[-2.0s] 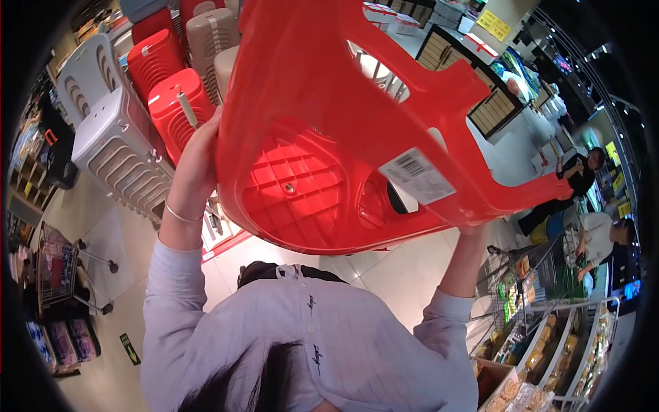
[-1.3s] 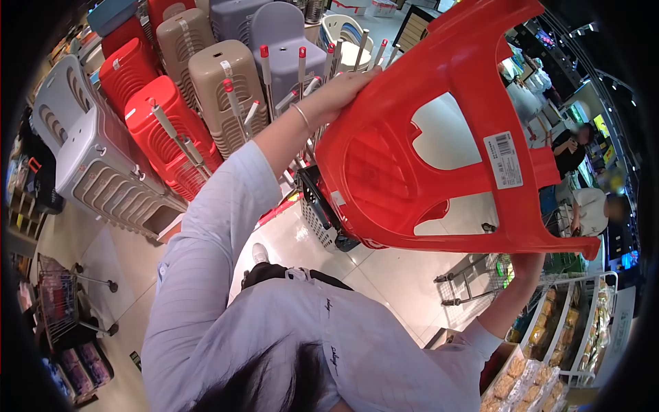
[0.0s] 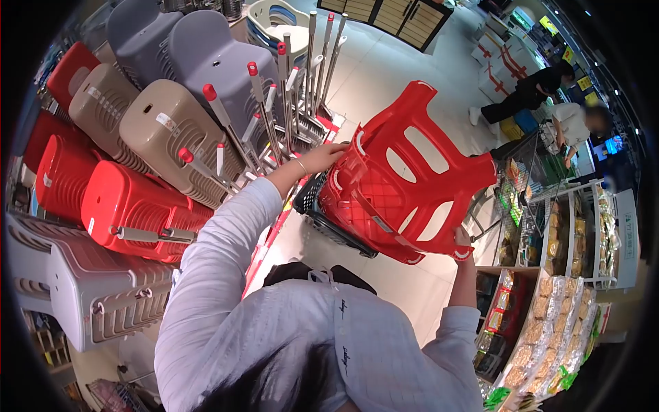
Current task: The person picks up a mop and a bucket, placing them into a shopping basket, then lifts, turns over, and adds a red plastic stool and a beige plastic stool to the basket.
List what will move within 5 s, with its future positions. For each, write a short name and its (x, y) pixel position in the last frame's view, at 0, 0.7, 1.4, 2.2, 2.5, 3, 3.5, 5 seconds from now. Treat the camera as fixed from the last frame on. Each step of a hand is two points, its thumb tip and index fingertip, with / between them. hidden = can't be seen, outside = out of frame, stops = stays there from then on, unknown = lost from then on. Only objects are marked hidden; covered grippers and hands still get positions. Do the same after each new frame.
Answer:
red plastic stool: (404, 185) (429, 104) stops
grey shopping basket with black handle: (327, 216) (338, 191) (338, 174) (357, 155) (365, 148) (375, 146) (367, 155) (360, 163)
left hand: (343, 155)/(349, 148) (328, 231)/(333, 217) (359, 199)/(357, 193) (384, 152)/(380, 147) (393, 140)/(389, 136) (397, 128)/(400, 121) (319, 198)/(319, 196) (140, 142)/(140, 152)
right hand: (448, 232)/(448, 226) (355, 244)/(363, 226) (377, 206)/(383, 192) (397, 162)/(403, 149) (406, 150)/(411, 138) (412, 141)/(416, 129) (411, 143)/(415, 131) (176, 91)/(183, 90)

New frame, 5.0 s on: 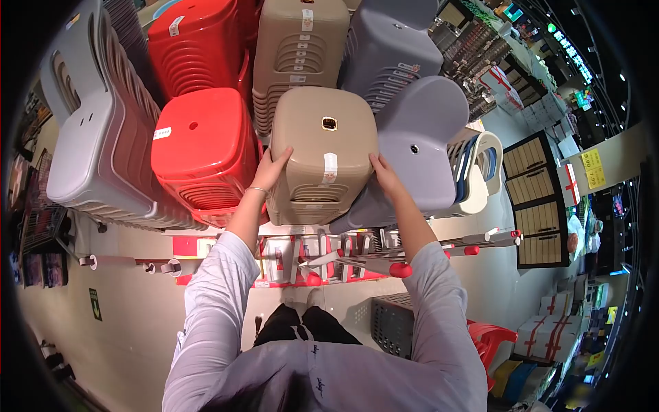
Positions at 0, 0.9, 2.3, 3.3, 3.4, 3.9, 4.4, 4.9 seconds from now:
beige plastic stool: (323, 149) (367, 95) (484, 367) outside outside (380, 397) (378, 381) (380, 374)
left hand: (288, 148)/(277, 145) (311, 93)/(253, 80) outside outside outside outside (283, 403)/(297, 390) (291, 393)/(306, 380)
right hand: (372, 154)/(374, 152) (497, 155)/(478, 131) unknown

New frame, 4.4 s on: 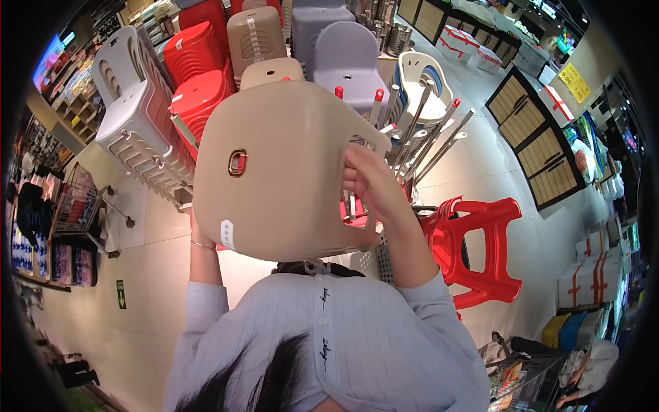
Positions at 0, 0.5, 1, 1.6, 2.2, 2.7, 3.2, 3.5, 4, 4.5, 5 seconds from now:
beige plastic stool: (286, 170) (298, 180) (292, 187) (321, 179) (340, 165) (378, 166) (357, 168) (319, 180) (306, 202) (342, 196) (516, 241)
left hand: (206, 187)/(220, 179) (217, 186)/(232, 181) (211, 174)/(235, 174) (237, 186)/(263, 185) (283, 223)/(273, 229) (329, 246)/(311, 233) (280, 184)/(292, 186) (239, 178)/(246, 179) (234, 189)/(240, 192) (253, 148)/(274, 151) (486, 131)/(483, 166)
right hand: (353, 147)/(334, 150) (337, 143)/(314, 149) (364, 166)/(358, 174) (401, 212)/(390, 215) (430, 192)/(403, 190) (444, 219)/(431, 211) (442, 211)/(430, 210) (397, 226)/(388, 232) (406, 249)/(368, 247) (441, 326)/(466, 297) (541, 335)/(536, 324)

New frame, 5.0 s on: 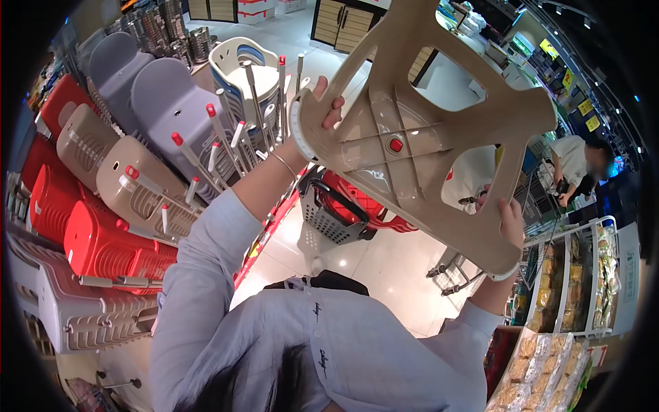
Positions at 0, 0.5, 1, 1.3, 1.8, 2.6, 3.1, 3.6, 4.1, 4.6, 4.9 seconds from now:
beige plastic stool: (417, 144) (403, 150) (391, 166) (390, 166) (390, 169) (387, 173) (396, 138) stops
beige plastic stool: (139, 180) (139, 180) (139, 180) (139, 180) (139, 180) (139, 180) (139, 180) (139, 180) (139, 180) (142, 179) (128, 166)
left hand: (319, 76)/(338, 108) (356, 103)/(357, 121) (351, 144)/(345, 147) (348, 146)/(342, 146) (351, 144)/(345, 147) (351, 144)/(346, 143) (293, 154)/(293, 152) (76, 217)/(86, 207) (109, 197)/(108, 206) (107, 196)/(114, 206) (84, 188)/(94, 188)
right hand: (501, 196)/(489, 189) (451, 185)/(443, 184) (424, 205)/(422, 205) (419, 207)/(418, 209) (419, 211)/(416, 212) (410, 215)/(411, 219) (426, 185)/(430, 188) (163, 132)/(162, 134) (142, 150)/(155, 147) (136, 147)/(145, 155) (122, 129)/(133, 136)

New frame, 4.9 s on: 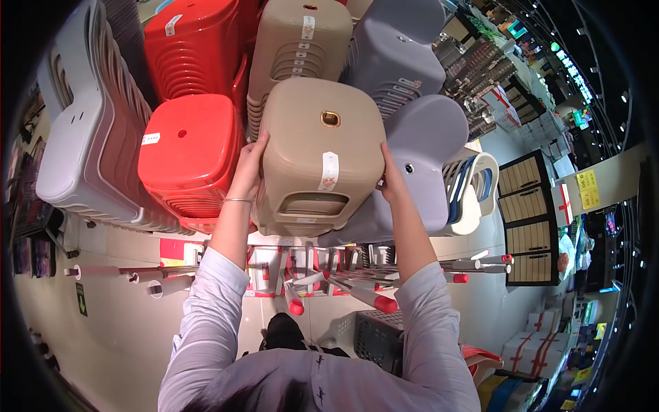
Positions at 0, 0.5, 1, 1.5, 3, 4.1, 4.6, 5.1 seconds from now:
beige plastic stool: (321, 149) (353, 114) (366, 362) outside (288, 397) (333, 363) (307, 375) (293, 377)
left hand: (266, 134)/(274, 141) (190, 96)/(264, 119) unknown
right hand: (385, 146)/(373, 154) (517, 169)/(478, 153) (533, 378)/(495, 378) outside outside (442, 387)/(429, 383) outside outside

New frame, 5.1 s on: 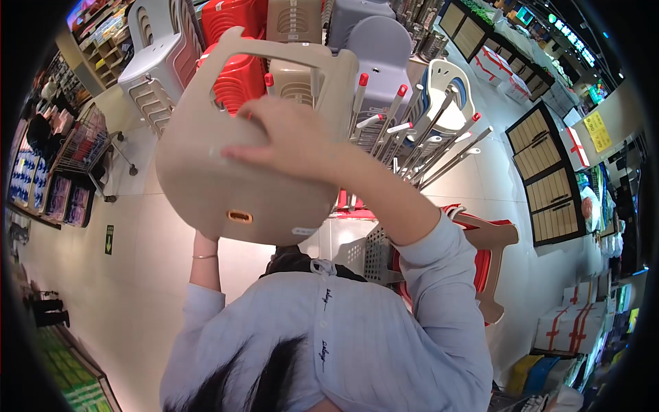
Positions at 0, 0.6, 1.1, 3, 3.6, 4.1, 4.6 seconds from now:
beige plastic stool: (257, 149) (272, 131) (262, 114) (355, 75) (316, 182) (316, 197) (344, 173)
left hand: (219, 194)/(226, 189) (202, 191)/(219, 179) (183, 189)/(203, 170) (207, 93)/(237, 93) (232, 197)/(241, 208) (231, 221)/(238, 237) (247, 161)/(261, 162)
right hand: (233, 156)/(247, 120) (272, 47)/(285, 56) (316, 32)/(321, 39) (505, 143)/(459, 124) (397, 210)/(382, 207) (386, 229)/(382, 248) (413, 210)/(404, 223)

